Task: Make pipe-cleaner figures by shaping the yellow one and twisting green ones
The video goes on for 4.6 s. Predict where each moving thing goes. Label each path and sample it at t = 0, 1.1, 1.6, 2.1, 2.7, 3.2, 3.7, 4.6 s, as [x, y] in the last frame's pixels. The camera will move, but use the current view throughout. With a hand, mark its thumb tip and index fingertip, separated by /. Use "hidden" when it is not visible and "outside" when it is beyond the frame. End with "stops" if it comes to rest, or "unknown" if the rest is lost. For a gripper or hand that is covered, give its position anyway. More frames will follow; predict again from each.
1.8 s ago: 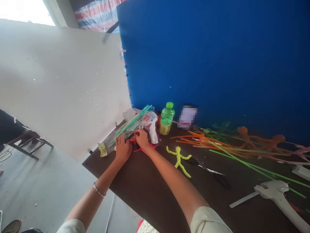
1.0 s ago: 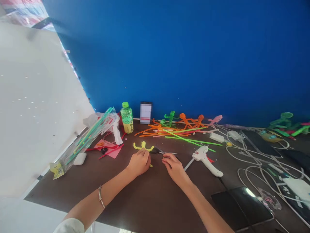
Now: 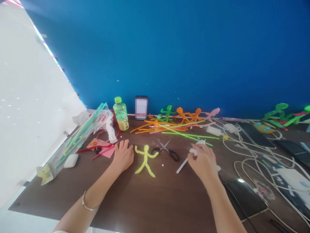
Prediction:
yellow pipe-cleaner figure: [145, 159] [146, 151] [145, 149] stops
white hot glue gun: [200, 149] [196, 144] [172, 153] [175, 151] [172, 153] stops
left hand: [132, 150]/[132, 149] [146, 154]/[144, 153] [143, 154]/[141, 153] [143, 154]/[140, 154] [142, 152]/[140, 152] stops
right hand: [191, 151]/[189, 146] [190, 147]/[187, 149] [169, 154]/[165, 160] [173, 153]/[167, 158] [169, 154]/[167, 160] stops

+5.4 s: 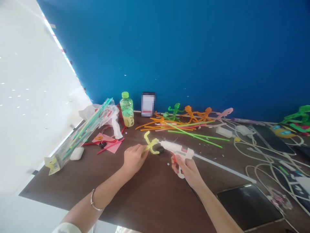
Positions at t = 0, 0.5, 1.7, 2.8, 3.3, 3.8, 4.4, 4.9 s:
yellow pipe-cleaner figure: [150, 146] [150, 146] [148, 144] [149, 145] [149, 145] [138, 136] [146, 143] [156, 154]
white hot glue gun: [180, 151] [180, 152] [180, 153] [179, 153] [177, 154] [202, 151] [204, 155] [204, 155]
small googly eye: [168, 164] [168, 164] [168, 164] [168, 164] [168, 164] [168, 164] [170, 159] [171, 154]
left hand: [146, 149]/[145, 149] [146, 149]/[145, 149] [145, 148]/[145, 147] [147, 149]/[145, 149] [146, 149]/[145, 150] [138, 138]/[141, 140] [149, 147]/[148, 145] [158, 161]/[157, 158]
right hand: [175, 154]/[173, 163] [175, 154]/[174, 164] [175, 155]/[174, 163] [175, 155]/[173, 163] [173, 157]/[173, 163] [199, 153]/[205, 151] [170, 160]/[169, 164] [172, 154]/[171, 152]

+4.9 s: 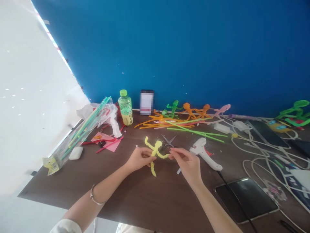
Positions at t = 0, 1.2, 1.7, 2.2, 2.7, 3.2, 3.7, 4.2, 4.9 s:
yellow pipe-cleaner figure: [155, 151] [159, 157] [159, 158] [159, 157] [159, 157] [159, 156] [155, 150] [132, 132] [138, 136]
small googly eye: [137, 146] [137, 146] [137, 146] [137, 146] [137, 146] [137, 146] [137, 146] [142, 143] [151, 140]
left hand: [157, 158]/[156, 155] [159, 164]/[159, 161] [159, 165]/[161, 162] [160, 165]/[161, 161] [160, 165]/[160, 161] [160, 166]/[160, 162] [156, 156]/[155, 154] [135, 136]/[134, 134] [138, 141]/[139, 138]
right hand: [172, 151]/[170, 149] [170, 154]/[167, 152] [169, 154]/[165, 150] [170, 157]/[166, 152] [170, 159]/[167, 152] [170, 160]/[166, 152] [177, 158]/[174, 148] [149, 154]/[147, 153] [153, 141]/[151, 141]

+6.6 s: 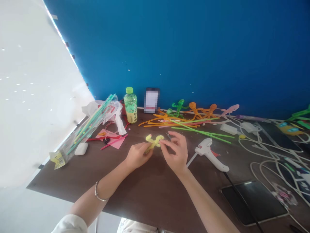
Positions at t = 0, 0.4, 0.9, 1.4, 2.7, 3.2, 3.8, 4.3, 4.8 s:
yellow pipe-cleaner figure: [154, 143] [154, 143] [154, 143] [154, 143] [149, 139] stops
left hand: [150, 149]/[152, 146] [150, 148]/[151, 146] [151, 149]/[152, 146] [152, 149]/[152, 146] [150, 144]/[149, 141] stops
right hand: [163, 142]/[160, 140] [162, 149]/[157, 142] [162, 149]/[159, 140] [167, 148]/[165, 137] [175, 134]/[172, 136] [188, 141]/[193, 150] [262, 160]/[266, 158] [177, 145]/[176, 140] [179, 147]/[179, 147]

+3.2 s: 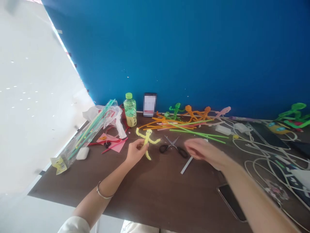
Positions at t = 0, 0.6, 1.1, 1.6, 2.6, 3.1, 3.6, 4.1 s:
right hand: [185, 142]/[190, 151] [248, 156]/[252, 155] [175, 146]/[174, 142] [177, 148]/[177, 148] [159, 138]/[156, 137] [153, 131]/[151, 132] [152, 132]/[151, 133] [152, 135]/[151, 134]

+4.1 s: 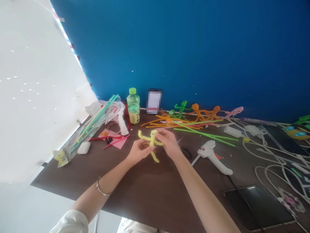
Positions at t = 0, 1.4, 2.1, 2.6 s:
yellow pipe-cleaner figure: [152, 141] [148, 147] [145, 139] [142, 135]
left hand: [154, 147]/[154, 143] [144, 135]/[148, 138] [148, 140]/[148, 135] [144, 136]/[142, 133]
right hand: [156, 133]/[154, 132] [150, 136]/[149, 136] [157, 132]/[153, 133] [150, 139]/[150, 133]

